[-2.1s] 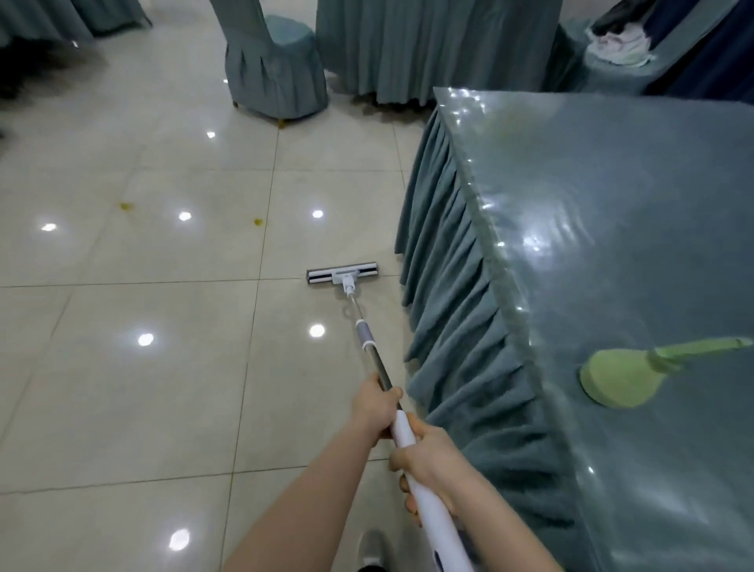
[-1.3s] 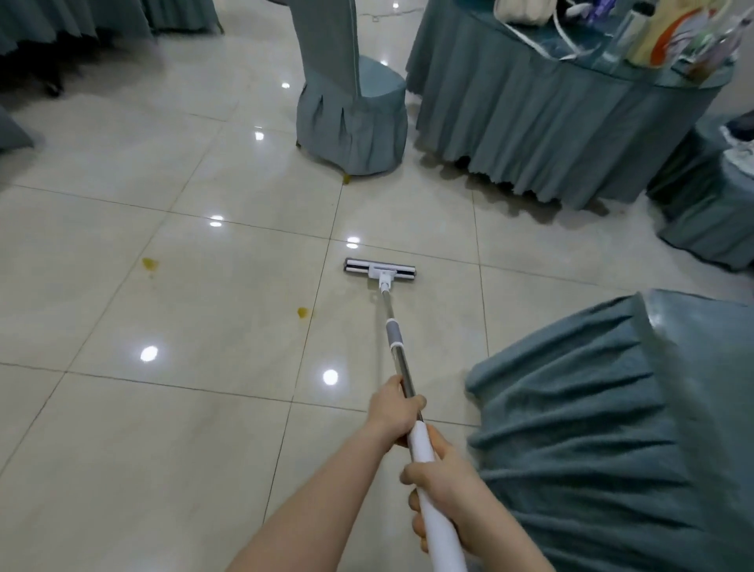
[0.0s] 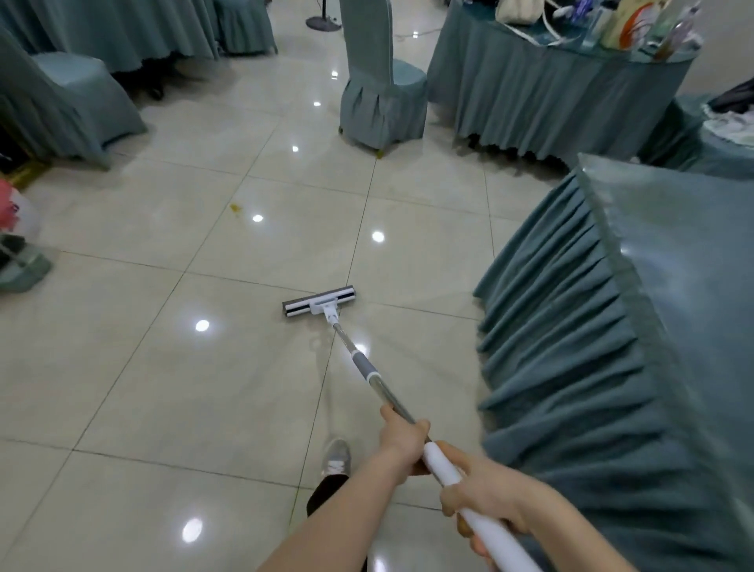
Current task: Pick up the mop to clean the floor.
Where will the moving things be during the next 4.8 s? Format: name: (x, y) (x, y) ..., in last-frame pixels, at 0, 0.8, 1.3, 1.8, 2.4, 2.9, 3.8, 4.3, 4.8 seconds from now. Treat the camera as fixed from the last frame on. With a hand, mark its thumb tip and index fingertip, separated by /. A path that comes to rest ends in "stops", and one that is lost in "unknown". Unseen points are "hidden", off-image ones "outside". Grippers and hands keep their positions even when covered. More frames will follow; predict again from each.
white sponge mop with metal pole: (365, 366) (296, 219) (242, 127) (227, 137) (254, 259) (236, 250) (155, 180) (236, 313) (205, 325)
left hand: (425, 422)/(405, 412) (331, 259)/(319, 256) (267, 157)/(260, 159) (253, 167)/(246, 170) (306, 290)/(289, 289) (283, 279)/(270, 281) (199, 210)/(193, 206) (299, 323)/(295, 317) (276, 319)/(268, 316)
right hand: (449, 514)/(421, 448) (327, 274)/(313, 260) (256, 155)/(249, 151) (244, 170)/(236, 167) (310, 313)/(293, 306) (287, 301)/(265, 291) (196, 223)/(183, 219) (345, 342)/(313, 343) (327, 331)/(284, 330)

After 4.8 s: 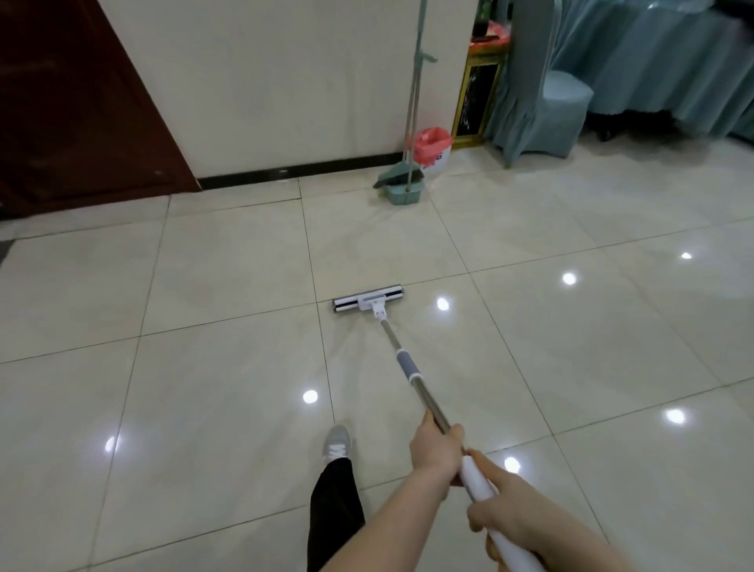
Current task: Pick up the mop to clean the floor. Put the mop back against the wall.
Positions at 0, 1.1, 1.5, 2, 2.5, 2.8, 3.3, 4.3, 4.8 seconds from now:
white sponge mop with metal pole: (408, 364) (343, 155) (329, 93) (308, 56) (304, 43) (305, 42) (313, 43) (307, 34) (307, 34)
left hand: (457, 428)/(456, 413) (351, 119)/(351, 115) (320, 33)/(328, 40) outside outside outside outside outside outside
right hand: (476, 524)/(448, 450) (336, 112)/(335, 115) outside outside outside outside outside outside outside

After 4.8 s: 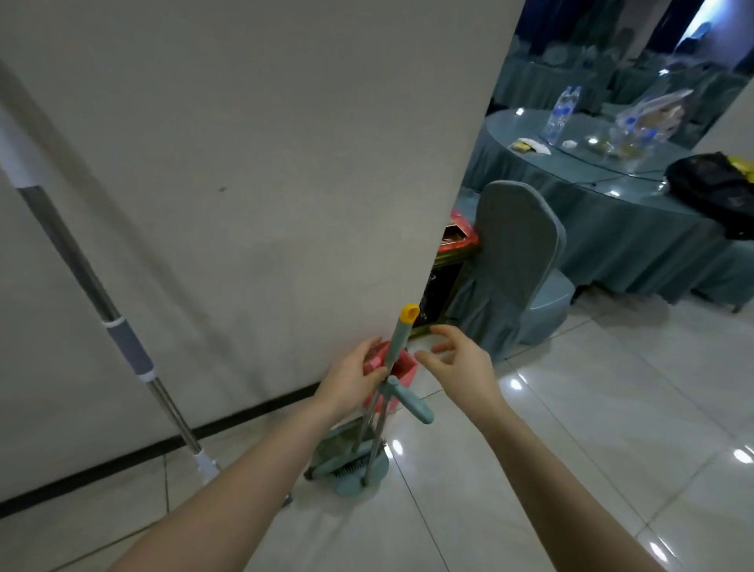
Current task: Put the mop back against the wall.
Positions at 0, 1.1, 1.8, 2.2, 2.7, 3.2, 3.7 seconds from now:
green broom and dustpan set: (377, 407) (377, 404) (337, 380) (323, 360) (303, 339) (306, 333) (313, 329)
left hand: (389, 369)/(384, 339) (381, 376)/(380, 377) (345, 343)/(339, 341) (329, 318)/(319, 319) (301, 292)/(293, 301) (304, 284)/(298, 293) (311, 280)/(305, 291)
right hand: (417, 349)/(429, 327) (393, 321)/(394, 306) (325, 275)/(322, 265) (309, 254)/(307, 247) (287, 228)/(279, 232) (293, 222)/(283, 225) (301, 219)/(289, 222)

